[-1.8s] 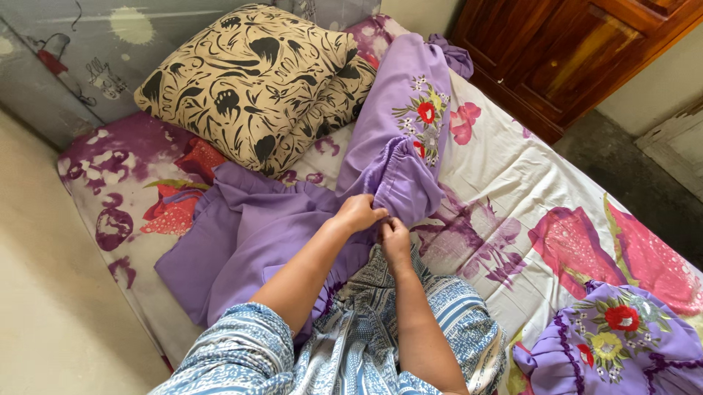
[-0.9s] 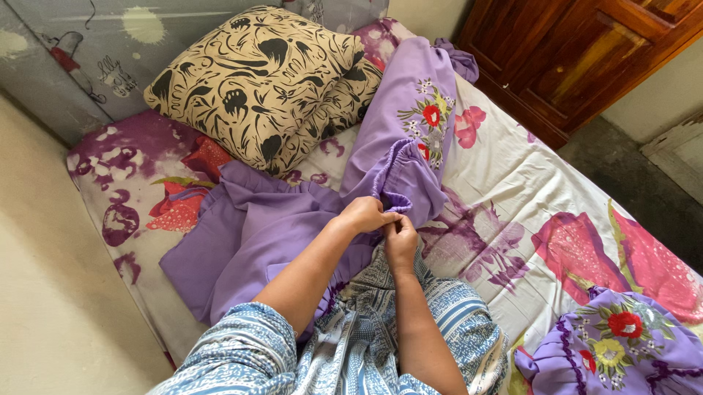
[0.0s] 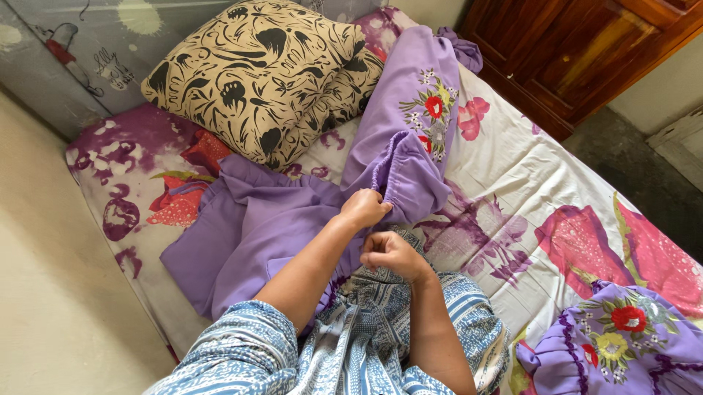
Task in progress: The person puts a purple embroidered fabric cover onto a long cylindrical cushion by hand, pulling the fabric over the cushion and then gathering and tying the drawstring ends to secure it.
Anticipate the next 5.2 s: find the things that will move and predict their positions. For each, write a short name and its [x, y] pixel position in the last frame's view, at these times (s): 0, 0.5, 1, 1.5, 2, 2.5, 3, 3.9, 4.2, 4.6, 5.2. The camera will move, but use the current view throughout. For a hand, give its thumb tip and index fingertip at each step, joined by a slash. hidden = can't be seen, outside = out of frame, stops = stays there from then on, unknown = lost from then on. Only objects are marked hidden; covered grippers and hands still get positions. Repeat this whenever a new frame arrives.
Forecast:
left hand: [390, 207]/[380, 207] [392, 211]/[382, 211] [392, 235]/[388, 233] [395, 225]/[391, 225] [395, 223]/[390, 224] [381, 191]/[385, 188] [378, 190]/[355, 190] [388, 184]/[357, 197] [377, 222]/[375, 226] [383, 188]/[382, 198] [383, 196]/[383, 193]
right hand: [365, 256]/[367, 256] [404, 202]/[401, 205] [395, 218]/[393, 226] [412, 194]/[414, 203] [423, 183]/[429, 196] [389, 193]/[392, 187] [381, 205]/[380, 207] [371, 232]/[373, 239] [372, 217]/[371, 223] [355, 250]/[358, 254] [404, 191]/[393, 177]

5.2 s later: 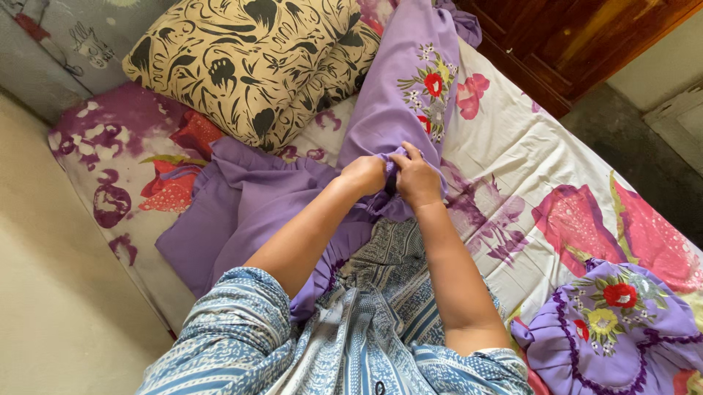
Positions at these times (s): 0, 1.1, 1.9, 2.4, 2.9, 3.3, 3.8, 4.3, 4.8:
left hand: [379, 176]/[379, 173] [370, 184]/[372, 185] [369, 174]/[365, 175] [385, 215]/[386, 205] [390, 214]/[389, 200] [391, 215]/[393, 209] [398, 201]/[395, 196] [396, 220]/[399, 213] [418, 187]/[400, 185]
right hand: [401, 170]/[390, 156] [416, 168]/[410, 161] [405, 176]/[406, 167] [404, 196]/[418, 190] [415, 192]/[415, 197] [424, 191]/[421, 199] [407, 192]/[402, 212] [421, 196]/[415, 207] [399, 191]/[403, 197]

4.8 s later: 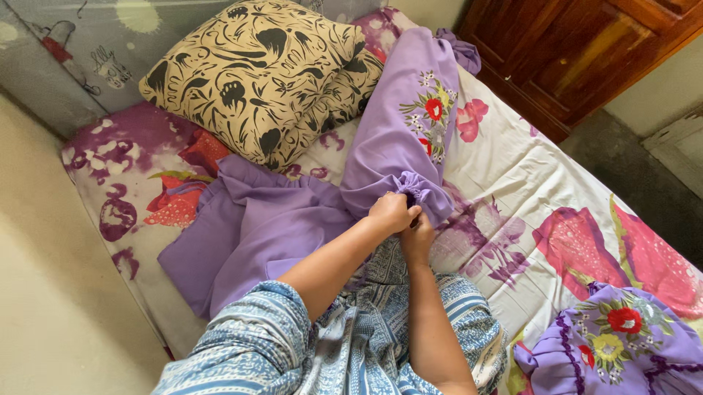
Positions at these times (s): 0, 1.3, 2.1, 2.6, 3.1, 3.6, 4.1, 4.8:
left hand: [420, 209]/[403, 208] [409, 206]/[412, 204] [403, 186]/[406, 184] [418, 231]/[427, 219] [407, 207]/[417, 204] [391, 207]/[370, 188] [397, 206]/[392, 206] [399, 221]/[397, 216]
right hand: [402, 213]/[405, 219] [415, 213]/[415, 218] [418, 221]/[416, 212] [431, 219]/[432, 217] [435, 221]/[439, 220] [424, 213]/[418, 217] [408, 211]/[414, 197] [411, 209]/[408, 202]

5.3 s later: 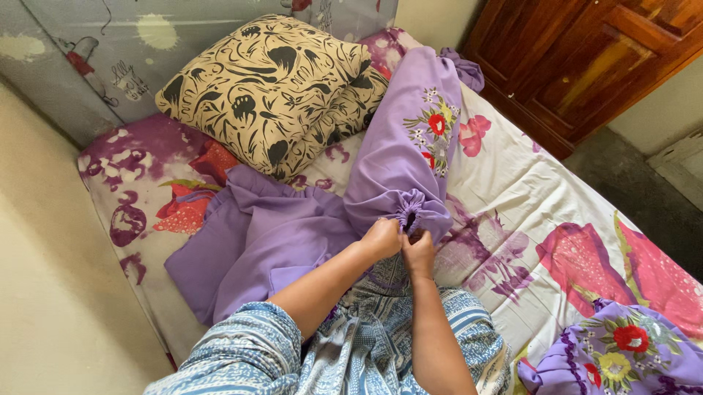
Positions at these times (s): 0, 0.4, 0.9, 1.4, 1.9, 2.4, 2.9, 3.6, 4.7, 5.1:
left hand: [401, 228]/[396, 231] [407, 243]/[401, 249] [407, 245]/[402, 249] [411, 242]/[403, 249] [399, 226]/[396, 220] [404, 223]/[402, 214] [394, 232]/[396, 220] [397, 229]/[402, 222] [394, 227]/[392, 223] [393, 233]/[389, 230]
right hand: [403, 230]/[415, 235] [409, 228]/[406, 225] [415, 227]/[405, 230] [424, 225]/[416, 229] [407, 231]/[409, 219] [390, 232]/[404, 224] [404, 230]/[402, 223] [399, 232]/[405, 224] [444, 219]/[451, 214] [452, 218]/[461, 217]

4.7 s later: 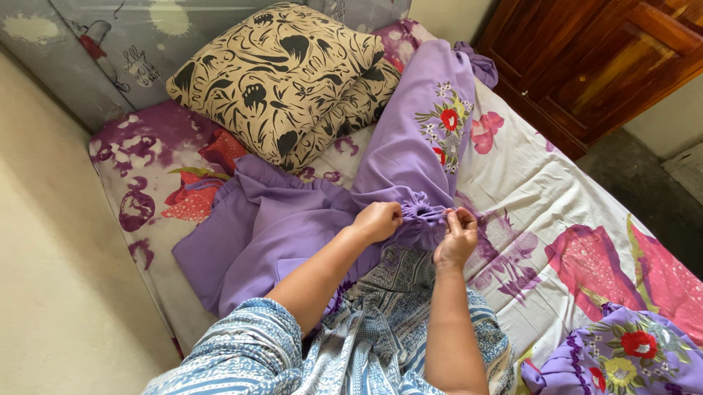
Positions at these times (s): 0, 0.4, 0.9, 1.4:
left hand: [401, 220]/[399, 217] [400, 226]/[396, 223] [399, 237]/[396, 234] [418, 192]/[416, 193]
right hand: [453, 214]/[459, 210] [460, 214]/[469, 213] [465, 222]/[474, 223] [448, 218]/[441, 208]

